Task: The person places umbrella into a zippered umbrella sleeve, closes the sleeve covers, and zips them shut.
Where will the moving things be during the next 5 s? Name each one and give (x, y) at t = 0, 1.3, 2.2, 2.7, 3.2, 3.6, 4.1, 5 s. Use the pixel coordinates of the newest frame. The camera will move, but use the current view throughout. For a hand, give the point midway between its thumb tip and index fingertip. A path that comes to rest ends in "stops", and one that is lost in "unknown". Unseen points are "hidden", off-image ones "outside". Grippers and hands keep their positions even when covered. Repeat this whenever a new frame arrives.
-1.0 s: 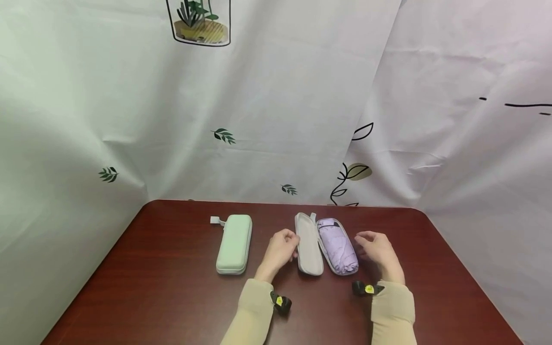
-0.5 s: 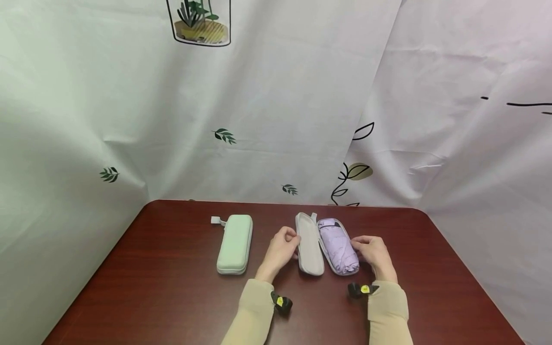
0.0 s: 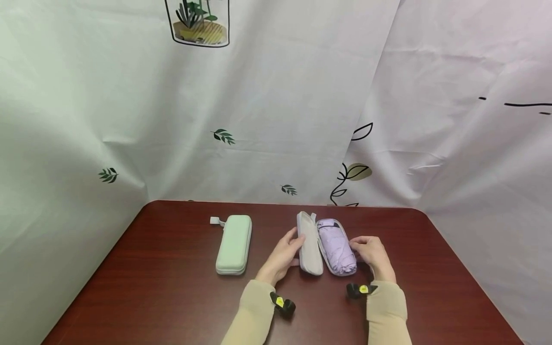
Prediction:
purple zippered umbrella case: (326, 246) (322, 247) (321, 247) (324, 249) (324, 248) (325, 249) (322, 256) (320, 256)
left hand: (298, 234) (316, 236) (325, 250) (326, 256) (326, 257) (322, 256) (317, 246) (305, 245)
right hand: (349, 248) (333, 258) (332, 261) (338, 248) (333, 238) (325, 255) (324, 260) (325, 262)

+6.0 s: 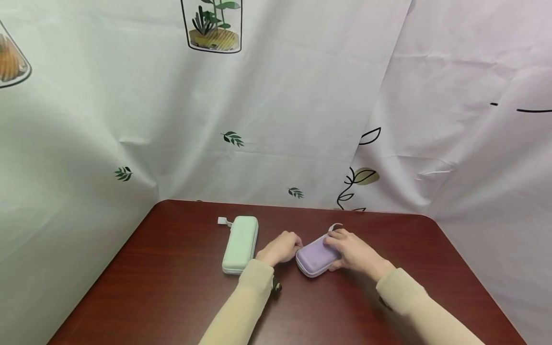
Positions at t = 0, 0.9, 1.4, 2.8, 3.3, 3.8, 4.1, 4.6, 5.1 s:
purple zippered umbrella case: (321, 254) (317, 248) stops
left hand: (297, 252) (284, 252) (284, 255) (297, 259) (294, 256) (303, 263) (306, 271) (310, 277) (309, 276)
right hand: (326, 262) (320, 255) (318, 254) (319, 249) (322, 250) (317, 251) (314, 251) (315, 246) (324, 236)

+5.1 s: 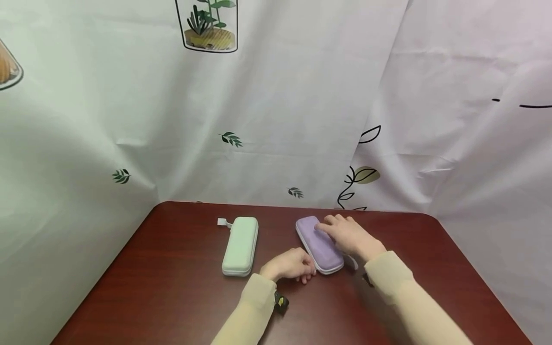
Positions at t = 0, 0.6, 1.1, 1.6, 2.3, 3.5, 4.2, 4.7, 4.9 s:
left hand: (309, 277) (305, 276) (293, 264) (286, 261) (285, 260) (286, 260) (297, 244) (303, 240) (301, 238)
right hand: (324, 236) (317, 239) (322, 250) (317, 248) (314, 247) (312, 249) (320, 245) (318, 249) (318, 250)

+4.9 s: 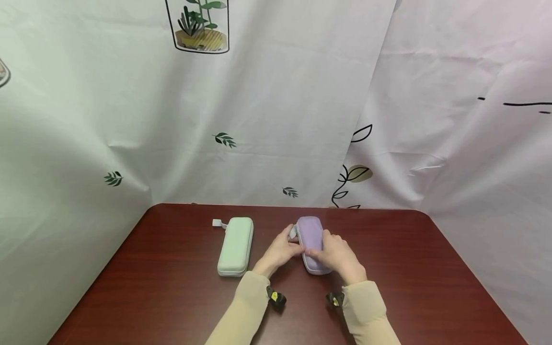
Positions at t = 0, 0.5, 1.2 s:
left hand: (295, 237) (295, 237) (273, 228)
right hand: (313, 248) (313, 248) (319, 232)

